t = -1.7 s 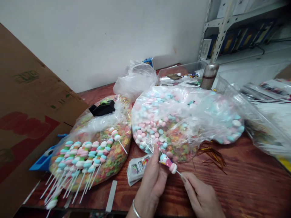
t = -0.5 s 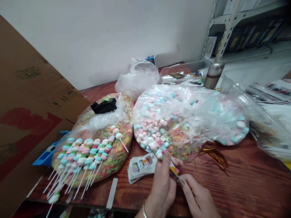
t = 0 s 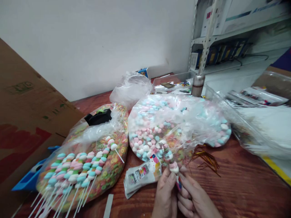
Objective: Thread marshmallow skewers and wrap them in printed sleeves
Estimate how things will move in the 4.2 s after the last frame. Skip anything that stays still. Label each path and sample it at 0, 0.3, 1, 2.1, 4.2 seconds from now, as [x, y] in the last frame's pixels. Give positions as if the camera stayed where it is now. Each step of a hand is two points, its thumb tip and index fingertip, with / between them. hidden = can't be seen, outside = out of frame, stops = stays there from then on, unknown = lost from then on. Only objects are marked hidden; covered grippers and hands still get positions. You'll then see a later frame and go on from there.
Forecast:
pastel marshmallow skewer: [170, 159] [168, 164] [161, 163] [175, 153] hidden
clear printed sleeve: [170, 158] [167, 163] [161, 163] [175, 153] hidden
gold twist tie: hidden hidden [190, 163] [174, 167] hidden
left hand: [175, 172]/[178, 165] [177, 176]/[178, 173] [163, 172]/[165, 172] [174, 164]/[176, 166] outside
right hand: [179, 173]/[173, 178] [180, 183]/[177, 188] [194, 168]/[192, 174] [179, 168]/[176, 168] [163, 176]/[163, 166]

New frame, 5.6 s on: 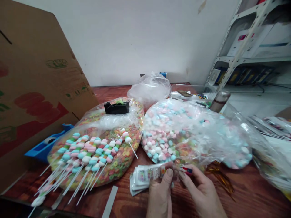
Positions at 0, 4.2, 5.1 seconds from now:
left hand: [171, 169]/[170, 165] [169, 161]/[168, 164] [170, 160]/[174, 164]
right hand: [179, 174]/[177, 171] [197, 211]/outside [194, 205]/outside

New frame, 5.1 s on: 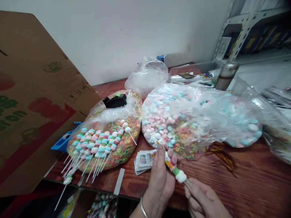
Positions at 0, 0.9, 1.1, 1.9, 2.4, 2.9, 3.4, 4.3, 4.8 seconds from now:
pastel marshmallow skewer: [173, 167] [167, 157] [167, 162] [170, 163] [171, 163] [169, 164] [170, 163] [169, 154] [172, 158]
clear printed sleeve: [164, 155] [161, 151] [162, 156] [166, 159] [166, 158] [165, 160] [166, 159] [170, 155] [172, 158]
left hand: [162, 144]/[167, 148] [165, 146]/[170, 145] [158, 141]/[160, 143] [160, 142]/[165, 146] [160, 141]/[160, 140] [155, 138]/[161, 140] [159, 140]/[165, 142] [180, 156]/[185, 156] [179, 169]/[189, 163]
right hand: [187, 181]/[185, 198] [185, 182]/[182, 189] [187, 177]/[182, 190] [186, 178]/[190, 193] [186, 176]/[187, 188] [188, 183]/[190, 197] [188, 180]/[188, 194] [185, 171]/[176, 162] [186, 178]/[182, 174]

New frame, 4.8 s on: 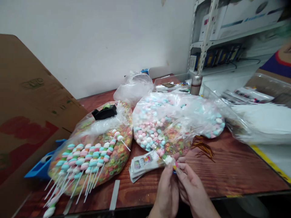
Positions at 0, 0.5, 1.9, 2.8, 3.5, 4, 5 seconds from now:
pastel marshmallow skewer: [164, 156] [171, 151] [178, 149] [175, 144] [171, 143] [185, 154] [184, 141]
clear printed sleeve: [164, 156] [171, 151] [178, 149] [176, 144] [172, 143] [186, 154] [184, 139]
gold twist tie: hidden hidden hidden [203, 151] [200, 153] [202, 152] [182, 152]
left hand: [170, 162]/[178, 156] [181, 165]/[186, 166] [188, 162]/[190, 162] [170, 152]/[172, 149] [164, 152]/[167, 149] [170, 156]/[176, 156] [183, 151]/[183, 153]
right hand: [176, 169]/[174, 168] [185, 173]/[183, 163] [191, 165]/[189, 179] [211, 155]/[211, 158] [210, 159]/[206, 158] [208, 157]/[208, 162] [187, 154]/[185, 154]

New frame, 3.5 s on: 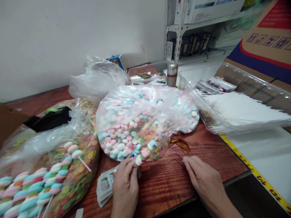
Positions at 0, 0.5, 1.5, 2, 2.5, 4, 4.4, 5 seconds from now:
pastel marshmallow skewer: [146, 153] [162, 162] [160, 147] [163, 146] [167, 148] hidden hidden hidden
clear printed sleeve: [147, 152] [163, 162] [160, 145] [163, 144] [168, 148] hidden hidden hidden
gold twist tie: [177, 157] [179, 158] [158, 162] [158, 160] [160, 162] hidden hidden hidden
left hand: [136, 166]/[140, 161] [145, 170]/[152, 166] [158, 161]/[160, 163] [154, 165]/[158, 159] [156, 167]/[161, 158] unknown
right hand: [187, 163]/[183, 161] [185, 164]/[185, 167] [163, 163]/[162, 162] [161, 164]/[158, 167] [161, 163]/[164, 172] [126, 216]/[121, 214] [131, 166]/[130, 157] [133, 162]/[128, 157]

